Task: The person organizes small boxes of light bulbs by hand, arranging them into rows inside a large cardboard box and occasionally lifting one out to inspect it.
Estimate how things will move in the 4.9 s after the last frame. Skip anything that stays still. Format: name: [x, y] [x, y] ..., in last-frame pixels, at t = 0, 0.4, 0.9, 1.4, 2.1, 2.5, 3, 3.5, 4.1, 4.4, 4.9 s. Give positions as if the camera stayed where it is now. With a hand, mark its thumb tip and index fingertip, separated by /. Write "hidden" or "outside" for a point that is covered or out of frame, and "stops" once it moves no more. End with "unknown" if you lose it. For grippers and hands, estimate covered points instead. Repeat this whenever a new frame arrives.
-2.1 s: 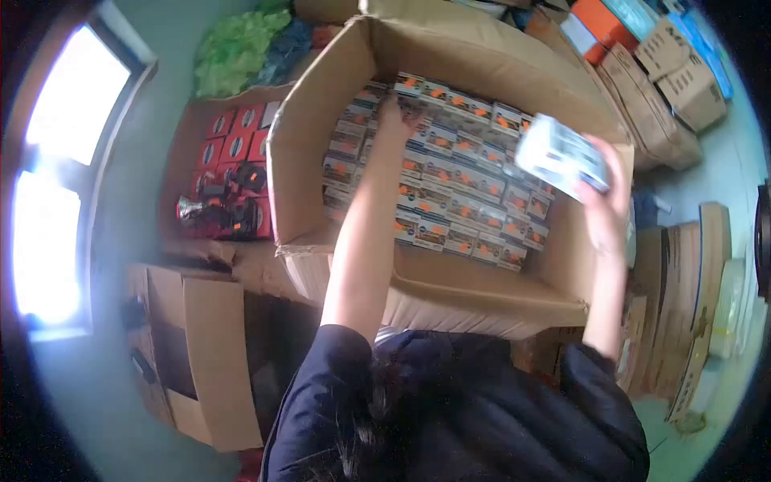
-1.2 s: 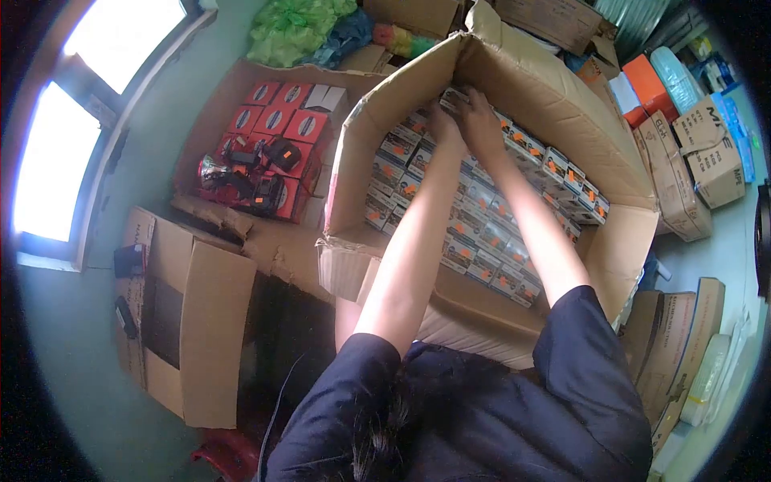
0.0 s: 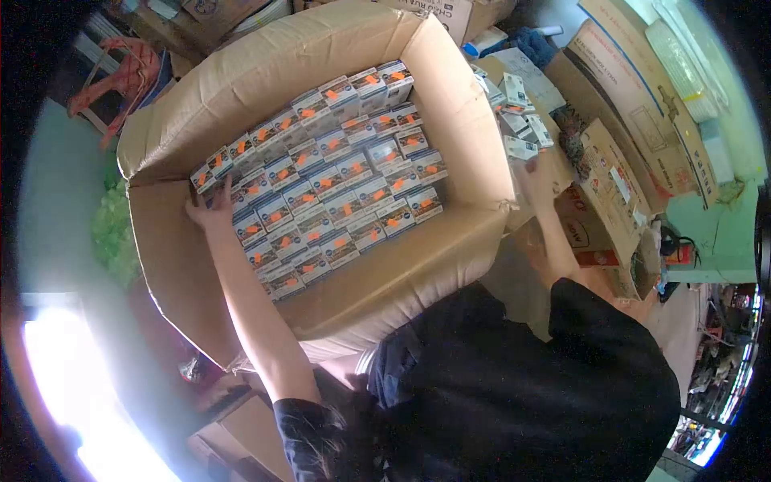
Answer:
small light bulb box: hidden [541, 169] [356, 91] [234, 179] [206, 180] [208, 189] [211, 181] [210, 187] [201, 193] [206, 187] [212, 178]
left hand: [186, 194]/[199, 182] [189, 196]/[205, 178] [187, 194]/[203, 184] [186, 192]/[199, 180] [189, 213]/[191, 184] [187, 217]/[188, 189] [188, 204]/[191, 186] [190, 202]/[190, 187] [179, 207]/[185, 210] [193, 204]/[193, 205] [197, 192]/[202, 193]
right hand: [521, 167]/[527, 160] [528, 173]/[543, 160] [332, 110]/[339, 59] [223, 214]/[207, 153] [202, 203]/[177, 192] [209, 207]/[181, 199] [206, 209]/[178, 188] [204, 213]/[178, 199] [196, 200]/[183, 190] [202, 204]/[184, 190] [209, 198]/[187, 180]

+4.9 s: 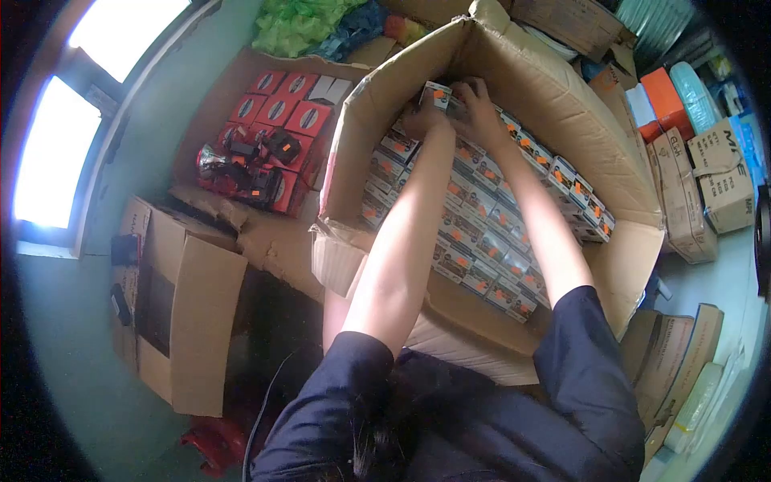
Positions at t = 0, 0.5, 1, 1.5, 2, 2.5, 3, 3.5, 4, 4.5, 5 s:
left hand: [424, 92]/[421, 96] [423, 89]/[424, 90] [429, 93]/[428, 92] [465, 92]/[438, 79] [478, 97]/[440, 89] [484, 119]/[438, 90] [481, 118]/[435, 99] [462, 88]/[461, 95] [396, 92]/[365, 52] [350, 140]/[342, 116] [377, 225]/[388, 200]
right hand: [446, 117]/[453, 84] [441, 111]/[437, 84] [448, 98]/[440, 77] [443, 101]/[444, 79] [484, 129]/[483, 109] [610, 282]/[616, 268] [614, 305]/[648, 295] stops

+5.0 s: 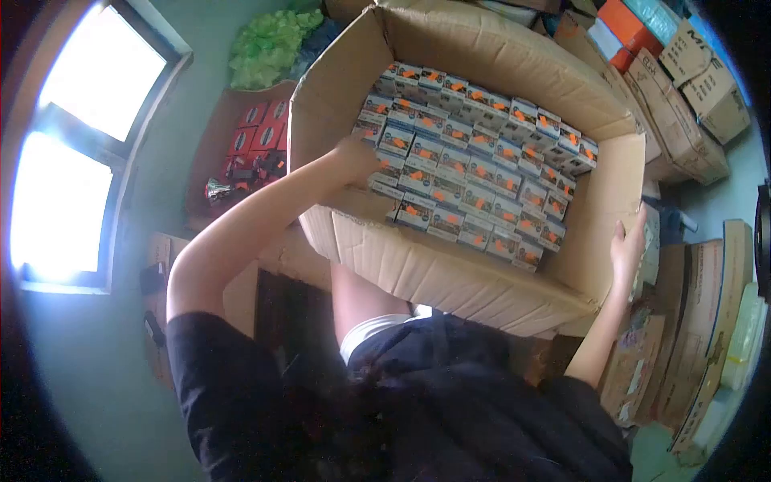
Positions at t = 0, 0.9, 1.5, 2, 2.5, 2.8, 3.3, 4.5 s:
large cardboard box: [470, 166] [479, 171] [467, 164] [463, 164] [461, 169] [463, 167] [453, 172] [461, 172]
left hand: [356, 196]/[363, 174] [405, 166]/[400, 164] [186, 107]/[200, 63] [228, 100]/[216, 56] [302, 101]/[317, 107] [315, 105]/[310, 94] [306, 115]/[302, 103] [306, 114]/[299, 102]
right hand: [622, 221]/[644, 201] [620, 224]/[641, 206] [623, 224]/[642, 203] [623, 224]/[643, 206] [622, 225]/[642, 205] [619, 224]/[638, 206] [692, 273]/[691, 265] [696, 226]/[710, 223]

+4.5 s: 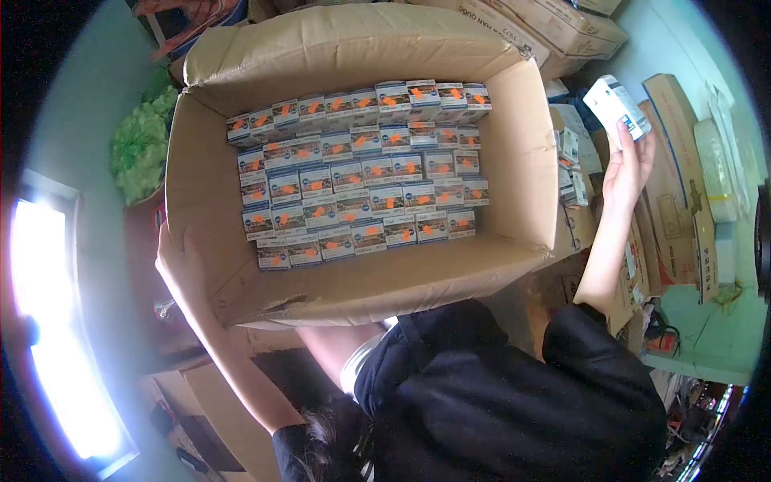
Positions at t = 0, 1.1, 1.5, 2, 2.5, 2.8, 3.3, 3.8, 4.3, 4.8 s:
small light bulb box: [617, 110] [469, 127] [468, 127] [471, 127] [480, 126] stops
small light bulb box: hidden hidden hidden hidden hidden [565, 144] [631, 96] [445, 126] [447, 133] [459, 129]
right hand: [622, 125]/[636, 114] [480, 136]/[473, 112] [478, 128]/[473, 112] [479, 129]/[480, 106] [587, 143]/[595, 146] [562, 137]/[570, 146] [646, 111]/[636, 94] [461, 129]/[448, 117] [470, 157]/[452, 129] [472, 191]/[455, 157]

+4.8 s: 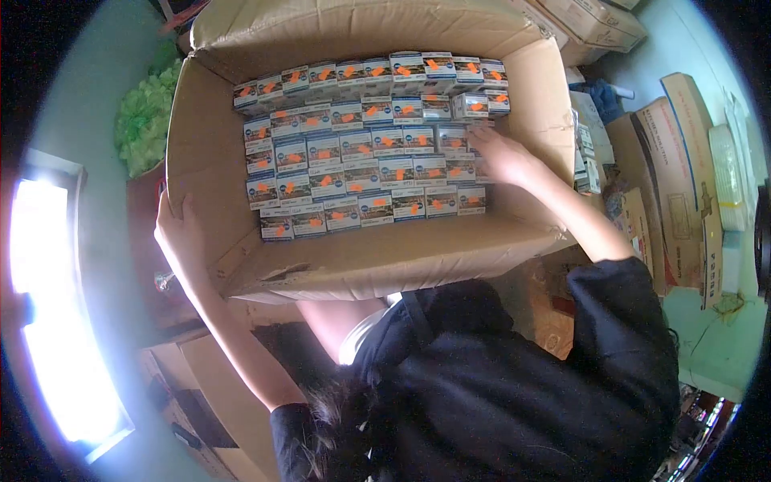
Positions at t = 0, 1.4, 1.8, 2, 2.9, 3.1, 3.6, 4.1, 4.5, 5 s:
small light bulb box: hidden [649, 163] [455, 113] [442, 101] [446, 99] [449, 97] stops
small light bulb box: hidden hidden hidden hidden hidden hidden hidden [581, 160] [603, 96] [418, 100]
left hand: [186, 196]/[176, 184] [185, 195]/[178, 181] [183, 197]/[174, 182] [183, 199]/[173, 183] [235, 154]/[211, 126] [428, 160]/[421, 125] [470, 144]/[453, 118] [462, 146]/[441, 109] [468, 150]/[441, 108] [468, 158]/[443, 121]
right hand: [485, 167]/[469, 131] [649, 173]/[657, 158] [462, 133]/[456, 99] [459, 112]/[444, 87] [467, 121]/[433, 107] [462, 137]/[441, 108] [537, 114]/[528, 89] [576, 177]/[580, 174] [595, 107]/[620, 82] [430, 109]/[409, 85]

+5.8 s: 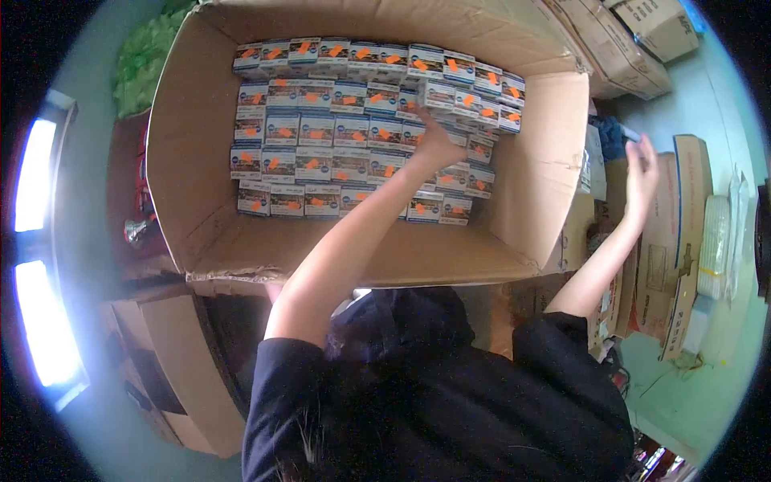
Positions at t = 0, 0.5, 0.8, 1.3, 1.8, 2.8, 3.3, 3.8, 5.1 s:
small light bulb box: [437, 96] [437, 96] [435, 102] [418, 107] [416, 103] [443, 95] stops
small light bulb box: hidden hidden hidden hidden hidden [594, 177] [598, 188] [614, 117] [411, 92]
left hand: [475, 156]/[417, 104] [453, 141]/[410, 100] [425, 117]/[404, 87] [413, 101]/[403, 85] [412, 106]/[397, 85] [434, 114]/[445, 106] [432, 130]/[459, 113] [434, 132]/[463, 110] [420, 112]/[394, 78]
right hand: [630, 143]/[642, 133] [565, 115]/[579, 96] [458, 142]/[460, 108] [450, 150]/[457, 112] [449, 153]/[457, 112] [625, 167]/[627, 165] [590, 176]/[605, 190] [612, 125]/[639, 127] [463, 111]/[427, 63]

